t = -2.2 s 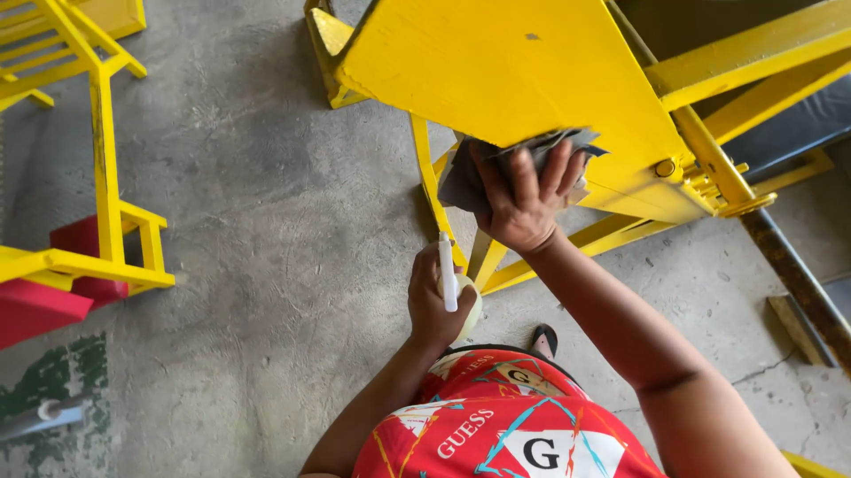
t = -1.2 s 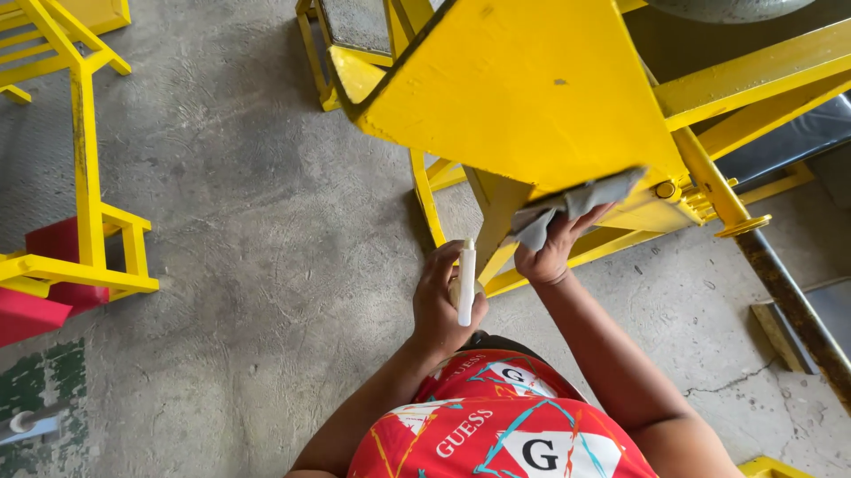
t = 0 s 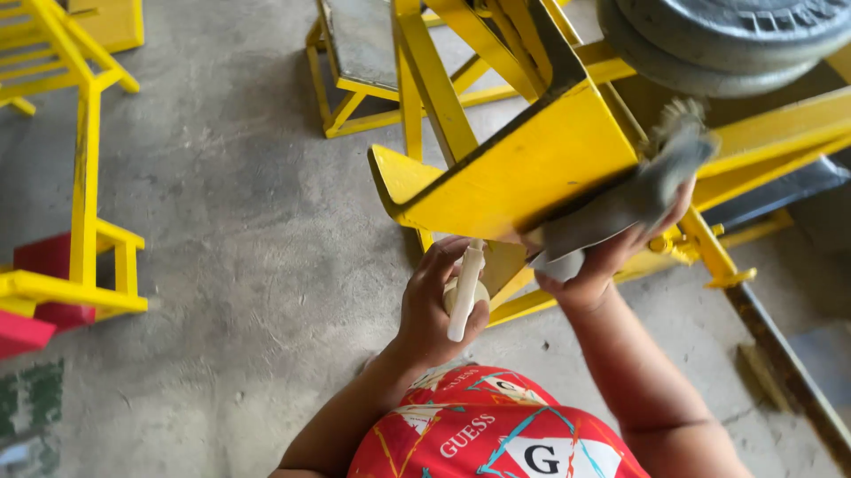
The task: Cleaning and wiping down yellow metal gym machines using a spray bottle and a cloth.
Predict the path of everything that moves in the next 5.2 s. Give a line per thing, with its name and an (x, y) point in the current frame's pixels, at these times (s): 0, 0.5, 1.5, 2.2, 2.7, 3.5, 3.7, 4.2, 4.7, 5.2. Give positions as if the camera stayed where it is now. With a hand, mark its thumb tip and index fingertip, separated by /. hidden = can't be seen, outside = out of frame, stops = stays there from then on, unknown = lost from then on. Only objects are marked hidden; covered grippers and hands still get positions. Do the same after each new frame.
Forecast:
white spray bottle: (467, 293) (412, 259) (409, 250) (431, 191) (411, 188) (382, 149) (377, 140) (363, 111) (366, 59) (370, 35)
gray cleaning cloth: (625, 202) (581, 207) (620, 258) (496, 388) (490, 261) (442, 153) (467, 182) (433, 130) (420, 56) (415, 44)
left hand: (483, 298)/(473, 247) (434, 272)/(440, 215) (444, 263)/(451, 202) (438, 224)/(469, 161) (404, 207)/(443, 169) (382, 161)/(405, 125) (378, 155)/(399, 113) (364, 124)/(381, 85) (370, 71)/(382, 36) (371, 47)/(381, 15)
right hand: (550, 242)/(617, 225) (555, 174)/(619, 110) (466, 263)/(467, 233) (525, 255)/(533, 238) (486, 264)/(505, 257) (421, 164)/(438, 133) (446, 186)/(474, 161) (405, 162)/(420, 113) (415, 72)/(425, 34) (405, 65)/(422, 26)

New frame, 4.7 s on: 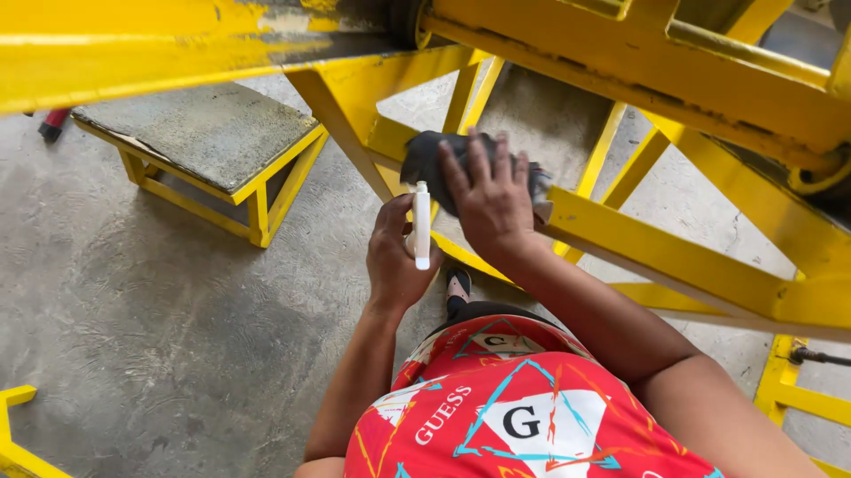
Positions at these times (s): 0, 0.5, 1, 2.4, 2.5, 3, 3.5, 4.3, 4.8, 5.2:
white spray bottle: (422, 234) (380, 197) (364, 197) (500, 265) (518, 271) (606, 312) (654, 328) (662, 335) (652, 332) (662, 345)
gray cleaning cloth: (459, 169) (439, 160) (479, 184) (705, 287) (714, 288) (767, 335) (836, 349) (703, 328) (705, 318) (663, 276)
left hand: (433, 240)/(417, 195) (393, 207)/(371, 165) (377, 212)/(366, 161) (503, 281)/(524, 230) (520, 287)/(543, 237) (604, 330)/(629, 287) (646, 352)/(681, 309) (664, 346)/(696, 309) (663, 342)/(657, 302) (674, 346)/(661, 305)
right hand: (465, 188)/(446, 143) (447, 191)/(430, 134) (501, 215)/(465, 171) (660, 283)/(720, 296) (653, 279)/(713, 293) (784, 332)/(830, 329) outside (740, 320)/(710, 303) (740, 274)/(714, 280) (717, 268)/(683, 272)

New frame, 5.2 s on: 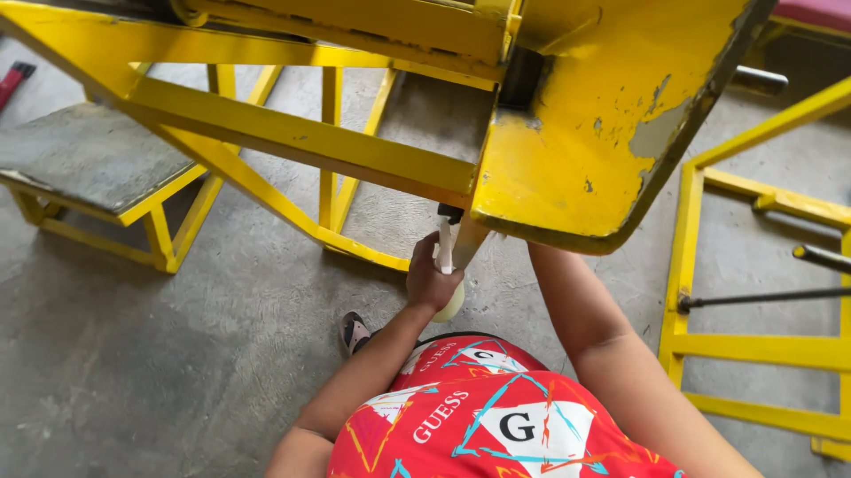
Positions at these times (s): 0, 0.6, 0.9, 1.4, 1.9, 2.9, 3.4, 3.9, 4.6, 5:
white spray bottle: (448, 270) (457, 258) (449, 253) (426, 242) (415, 243) (432, 245) (434, 243) (441, 240) (439, 242) (433, 245)
gray cleaning cloth: (452, 212) (511, 219) (491, 240) (472, 233) (478, 229) (466, 243) (511, 223) (527, 215) (501, 223) (488, 243)
left hand: (459, 269)/(441, 233) (470, 252)/(450, 219) (466, 247)/(441, 216) (438, 237)/(430, 202) (431, 236)/(432, 203) (451, 235)/(459, 206) (454, 231)/(461, 203) (463, 227)/(468, 212) (462, 226)/(472, 198) (460, 229)/(464, 208)
right hand: (487, 195)/(471, 208) (532, 189)/(507, 186) (518, 193)/(491, 189) (504, 216)/(473, 200) (506, 215)/(496, 186) (492, 222)/(494, 209) (509, 214)/(499, 206) (536, 200)/(519, 191) (535, 229)/(517, 200) (525, 236)/(498, 210)

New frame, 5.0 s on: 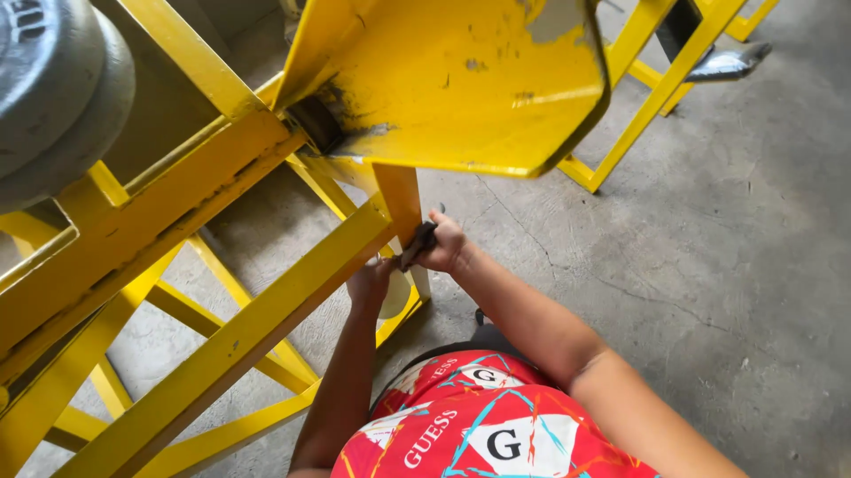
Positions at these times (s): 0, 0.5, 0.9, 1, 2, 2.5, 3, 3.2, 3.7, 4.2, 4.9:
white spray bottle: (394, 289) (402, 286) (408, 280) (409, 282) (390, 340) (306, 403) (260, 459) outside (255, 457) (295, 396) (266, 436)
gray cleaning cloth: (419, 243) hidden hidden hidden (288, 315) (296, 286) (124, 433) outside (102, 439) (298, 304) (264, 336)
left hand: (394, 259)/(377, 246) (400, 264)/(372, 253) (405, 256)/(363, 246) (404, 251)/(372, 244) (384, 314)/(334, 321) (311, 386)/(264, 378) (257, 437)/(198, 440) (232, 465)/(171, 470) (257, 441)/(204, 428) (302, 382)/(245, 370) (269, 419)/(214, 425)
right hand: (431, 210)/(397, 219) (426, 161)/(414, 171) (419, 193)/(413, 192) (420, 204)/(413, 201) (323, 335)/(264, 311) (320, 319)/(277, 279) (155, 448)/(94, 406) outside/(17, 473) (137, 437)/(114, 410) (324, 320)/(289, 312) (300, 339)/(267, 355)

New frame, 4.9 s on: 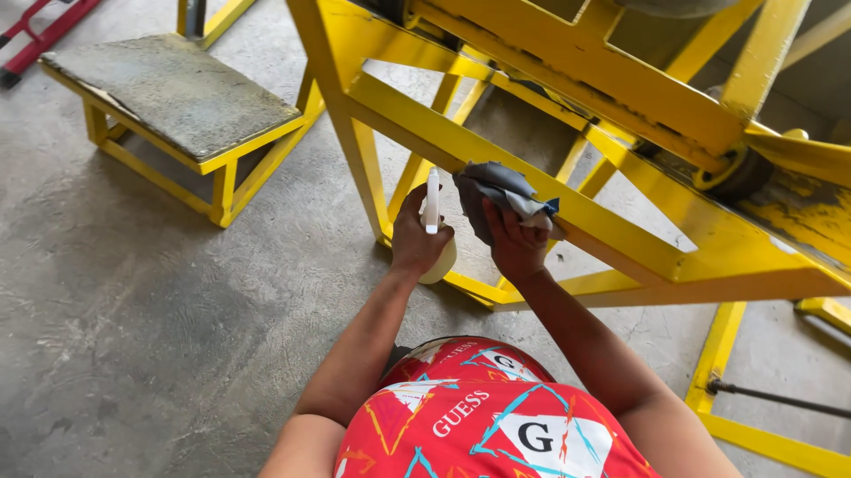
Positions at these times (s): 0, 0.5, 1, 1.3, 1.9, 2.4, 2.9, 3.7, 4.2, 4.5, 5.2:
white spray bottle: (435, 230) (335, 220) (312, 216) (321, 200) (311, 168) (298, 144) (292, 118) (280, 126) (280, 120) (279, 108) (289, 99)
gray cleaning cloth: (500, 197) (365, 147) (383, 183) (374, 164) (366, 171) (334, 164) (365, 157) (334, 140) (342, 137) (341, 159) (354, 161)
left hand: (449, 228)/(435, 186) (349, 216)/(322, 174) (323, 214)/(304, 173) (331, 202)/(319, 160) (323, 166)/(324, 134) (309, 148)/(319, 118) (285, 138)/(311, 104) (284, 136)/(303, 104) (285, 134)/(298, 93) (285, 120)/(296, 80) (292, 114)/(309, 75)
right hand: (502, 227)/(486, 205) (357, 187)/(354, 147) (397, 173)/(382, 162) (387, 155)/(376, 146) (360, 155)/(357, 154) (344, 139)/(344, 137) (356, 150)/(356, 151) (352, 142)/(358, 132) (360, 141)/(363, 123) (356, 156)/(357, 140) (343, 168)/(351, 158)

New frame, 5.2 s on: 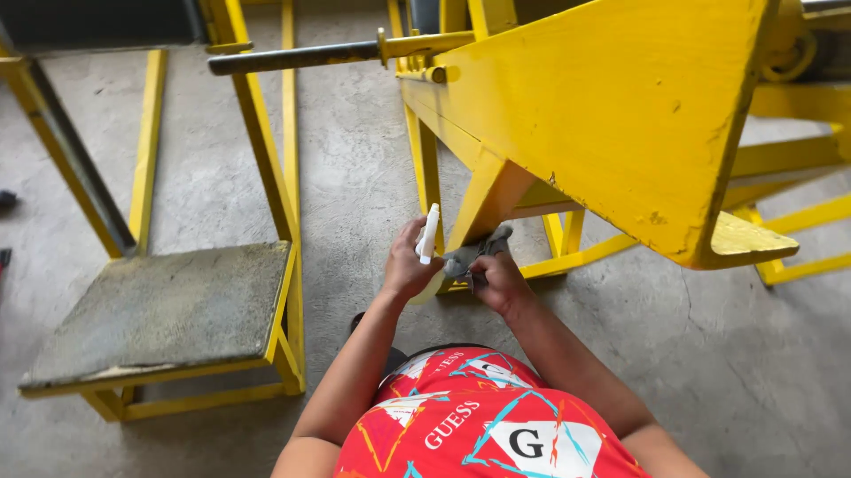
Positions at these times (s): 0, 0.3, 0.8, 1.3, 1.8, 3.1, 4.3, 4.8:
white spray bottle: (427, 251) (437, 234) (425, 224) (414, 226) (413, 221) (437, 212) (407, 180) (402, 135)
gray cleaning cloth: (475, 255) (515, 253) (486, 239) (459, 252) (473, 200) (472, 238) (501, 215) (471, 197)
left hand: (441, 261)/(426, 219) (445, 245)/(445, 199) (432, 237)/(447, 198) (417, 240)/(436, 200) (416, 234)/(437, 194) (437, 233)/(461, 200) (406, 197)/(440, 167) (394, 149)/(427, 129)
right hand: (474, 268)/(467, 255) (486, 276)/(491, 264) (453, 243)/(468, 227) (444, 264)/(450, 245) (468, 220)/(480, 199) (434, 232)/(450, 212) (463, 216)/(509, 201) (456, 192)/(475, 180)

